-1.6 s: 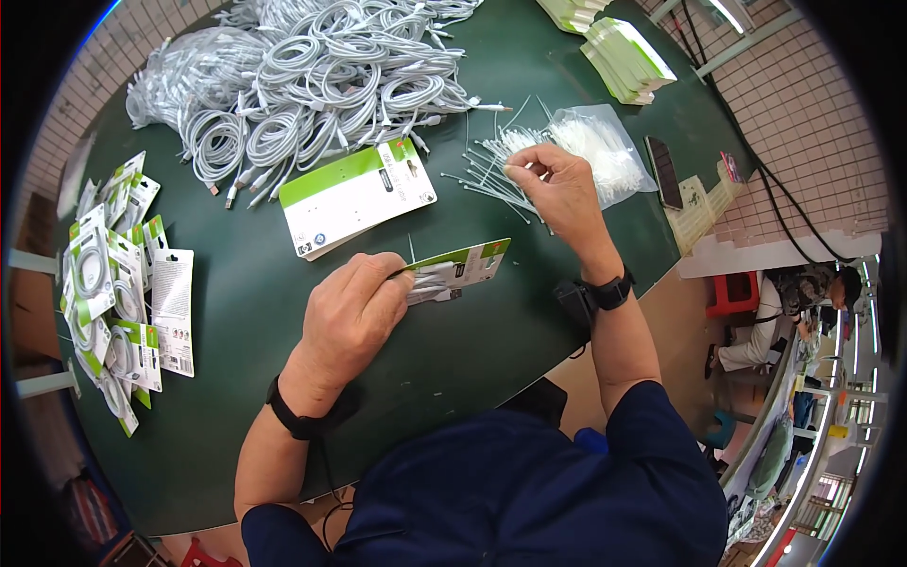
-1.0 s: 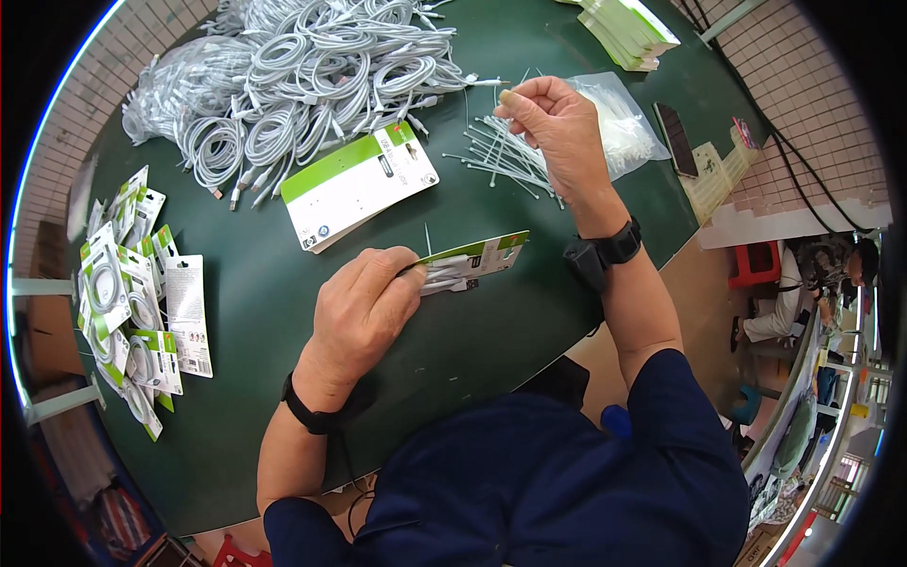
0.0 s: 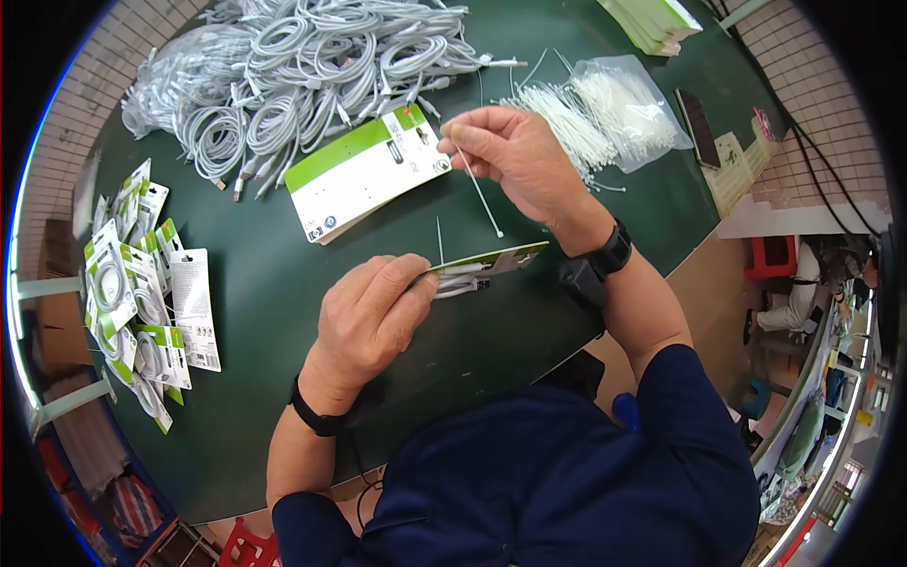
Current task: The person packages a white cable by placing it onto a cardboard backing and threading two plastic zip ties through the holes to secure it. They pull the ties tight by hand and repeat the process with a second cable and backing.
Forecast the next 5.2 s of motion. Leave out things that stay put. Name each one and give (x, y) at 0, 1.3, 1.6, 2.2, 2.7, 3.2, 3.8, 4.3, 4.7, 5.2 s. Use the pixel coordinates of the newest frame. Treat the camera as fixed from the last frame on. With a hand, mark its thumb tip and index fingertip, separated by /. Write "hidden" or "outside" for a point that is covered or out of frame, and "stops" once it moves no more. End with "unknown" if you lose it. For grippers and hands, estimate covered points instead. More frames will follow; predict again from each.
green and white cardboard backing: (479, 262) hidden (458, 278) (449, 272) (450, 274) (453, 288) (463, 270) stops
coiled white USB cable: (455, 282) hidden (436, 297) (428, 291) (429, 292) (433, 305) (440, 289) stops
white plastic zip tie: (475, 181) (448, 143) (441, 149) (444, 189) (444, 187) (445, 193) (426, 199) (420, 214) stops
right hand: (453, 131)/(445, 130) (449, 172)/(437, 175) (447, 168)/(435, 172) (444, 187)/(449, 197) (442, 183)/(448, 195) (447, 194)/(451, 206) (423, 212)/(432, 221) (418, 229)/(426, 235) (420, 232)/(427, 239) (420, 241)/(427, 245)

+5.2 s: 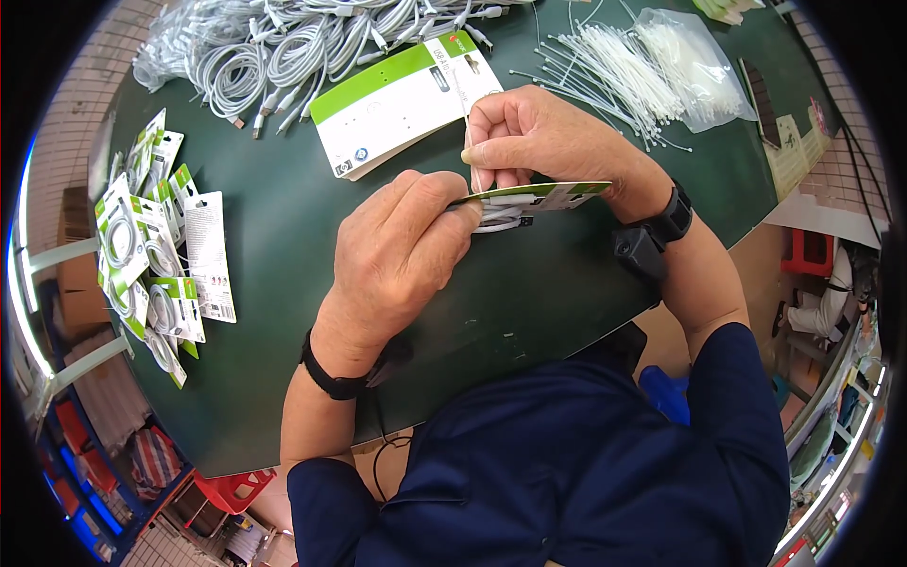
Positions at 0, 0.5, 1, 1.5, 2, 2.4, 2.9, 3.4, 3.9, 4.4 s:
green and white cardboard backing: (528, 197) (527, 198) (524, 198) (534, 197) (520, 218) (435, 213) (422, 229) (456, 237) (463, 246) (470, 248)
coiled white USB cable: (497, 217) (497, 217) (498, 219) (506, 217) (491, 238) (422, 224) (413, 219) (451, 235) (459, 233) (467, 237)
white plastic zip tie: (471, 135) (472, 153) (485, 190) (506, 230) (473, 226) (354, 152) (343, 137) (406, 168) (411, 168) (424, 170)
right hand: (469, 158)/(478, 165) (469, 174)/(477, 172) (469, 152)/(477, 167) (468, 169)/(470, 179) (474, 167)/(462, 158) (476, 147)/(474, 101) (428, 180)/(401, 164) (424, 185)/(418, 161) (425, 175)/(434, 167) (429, 161)/(432, 157)

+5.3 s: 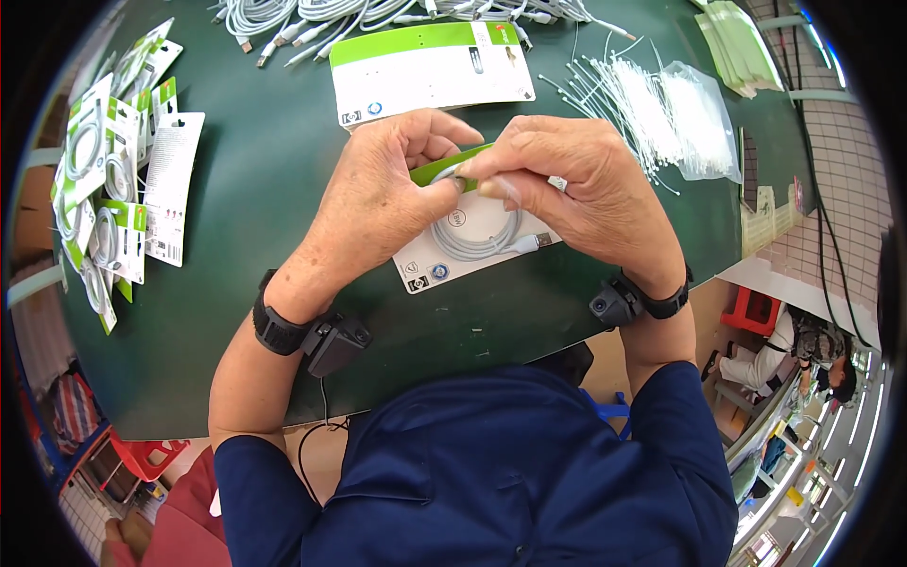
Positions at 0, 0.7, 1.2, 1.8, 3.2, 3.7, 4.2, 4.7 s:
green and white cardboard backing: (475, 220) (477, 212) (480, 222) (476, 225) (504, 200) (509, 204) (551, 221) (572, 213)
coiled white USB cable: (473, 214) (473, 211) (479, 219) (476, 221) (468, 209) (476, 211) (511, 229) (541, 218)
white plastic zip tie: (463, 177) (483, 185) (494, 189) (490, 190) (459, 161) (472, 166) (515, 167) (530, 150)
left hand: (455, 181)/(468, 160) (453, 181)/(472, 164) (454, 191)/(477, 175) (453, 193)/(474, 177) (429, 170)/(469, 140) (439, 174)/(477, 146) (468, 207)/(541, 169) (532, 220)/(557, 179)
right hand: (497, 184)/(474, 168) (504, 205)/(493, 196) (507, 209)/(522, 212) (502, 205)/(514, 211) (547, 150)/(528, 110) (550, 161)/(491, 134) (531, 143)/(541, 134) (556, 137)/(562, 134)

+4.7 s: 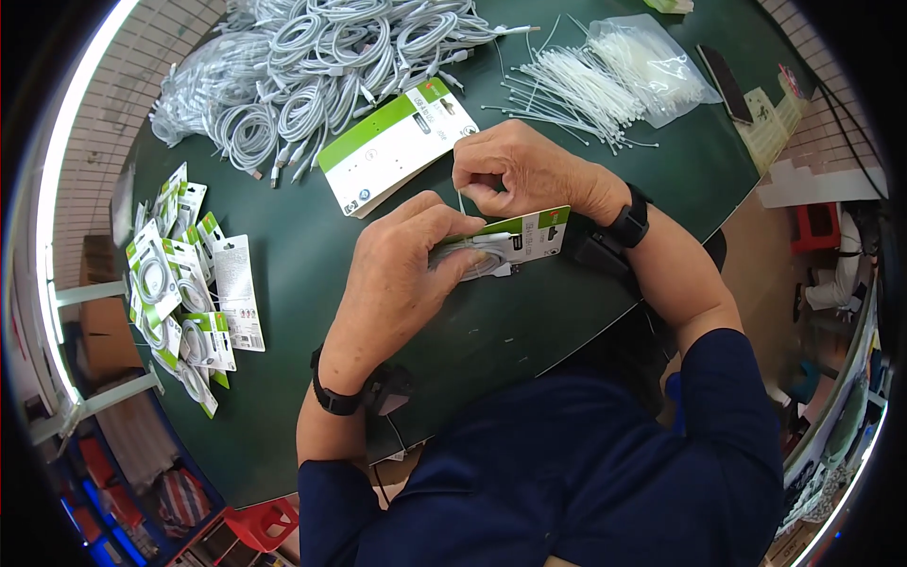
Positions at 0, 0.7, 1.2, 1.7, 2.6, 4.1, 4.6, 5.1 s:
green and white cardboard backing: (496, 244) (409, 165) (451, 152) (459, 140) (456, 152) (417, 189) (420, 202) (428, 193)
coiled white USB cable: (473, 258) (401, 196) (445, 173) (466, 169) (453, 173) (429, 195) (433, 212) (438, 205)
white plastic zip tie: (462, 207) (364, 192) hidden hidden (415, 174) hidden hidden hidden
left hand: (470, 261)/(472, 227) (381, 200)/(353, 148) (430, 161)/(399, 116) (459, 147)/(462, 124) (446, 195)/(447, 170) (399, 189)/(399, 162) (417, 205)/(409, 170) (429, 193)/(418, 157)
right hand: (478, 187)/(478, 184) (483, 118)/(467, 111) (463, 152)/(447, 131) (469, 150)/(456, 130) (463, 143)/(458, 121) (434, 191)/(429, 120) (455, 179)/(430, 171) (471, 169)/(440, 160)

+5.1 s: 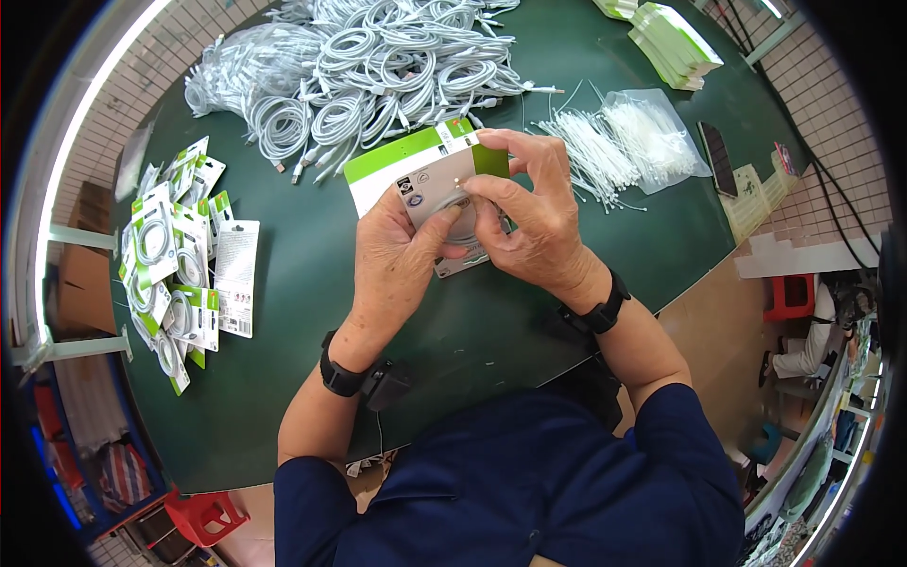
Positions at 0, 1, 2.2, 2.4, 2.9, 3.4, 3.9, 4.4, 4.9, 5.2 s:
green and white cardboard backing: (452, 210) (462, 215) (375, 269) (366, 261) (367, 253) (395, 168) (400, 171) (386, 183) stops
white plastic zip tie: hidden hidden hidden hidden hidden (548, 140) (505, 117) (491, 135) (496, 199) (481, 204)
left hand: (452, 211)/(447, 179) (448, 206)/(456, 202) (388, 297)/(367, 254) (383, 288)/(359, 250) (383, 274)/(363, 241) (406, 200)/(387, 161) (426, 205)/(406, 171) (407, 207)/(392, 189) (413, 209)/(394, 201) (411, 211)/(391, 204)
right hand: (489, 197)/(471, 183) (556, 170)/(556, 167) (552, 187)/(553, 183) (547, 188)/(546, 179) (553, 202)/(550, 193) (550, 139)/(548, 138) (501, 119)/(495, 127) (486, 142)/(485, 136) (476, 205)/(473, 189) (465, 211)/(462, 195)

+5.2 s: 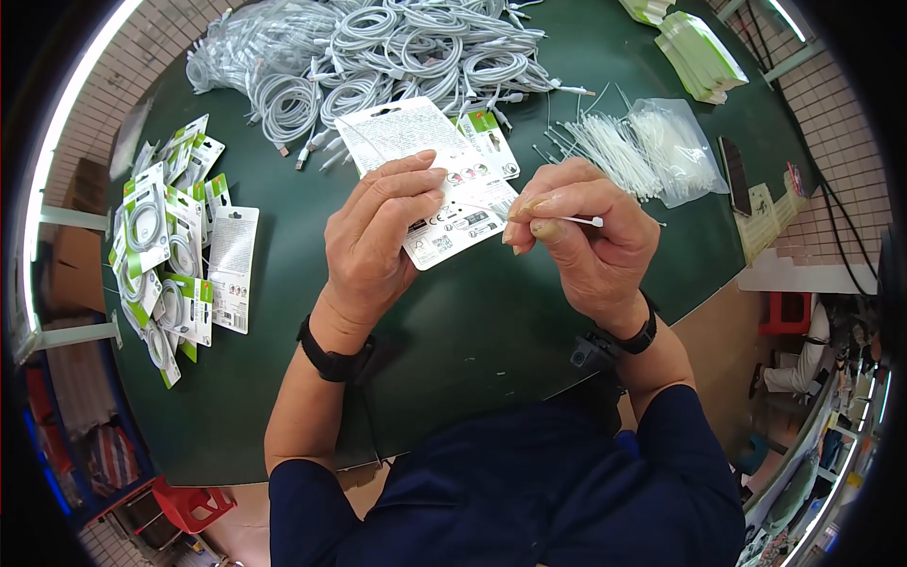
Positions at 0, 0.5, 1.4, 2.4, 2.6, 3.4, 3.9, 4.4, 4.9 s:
green and white cardboard backing: (429, 180) (418, 178) (499, 283) (476, 254) (474, 249) (477, 240) (479, 235) (482, 248) (486, 250)
coiled white USB cable: hidden hidden (505, 303) (484, 270) (482, 265) (485, 247) (486, 237) (490, 253) (492, 255)
white plastic zip tie: (553, 217) (518, 231) (528, 200) (500, 261) (500, 257) (532, 262) (492, 254) (524, 197) (512, 194)
left hand: (451, 208)/(433, 199) (453, 213)/(438, 204) (496, 271)/(492, 252) (474, 239)/(469, 189) (473, 234)/(466, 186) unknown
right hand: (533, 222)/(532, 203) (503, 235)/(506, 217) (546, 230)/(540, 200) (496, 240)/(501, 245) (492, 239)/(503, 244) (534, 284)/(550, 272) (499, 278)/(522, 273) (504, 217)/(529, 206) (515, 222)/(510, 214)

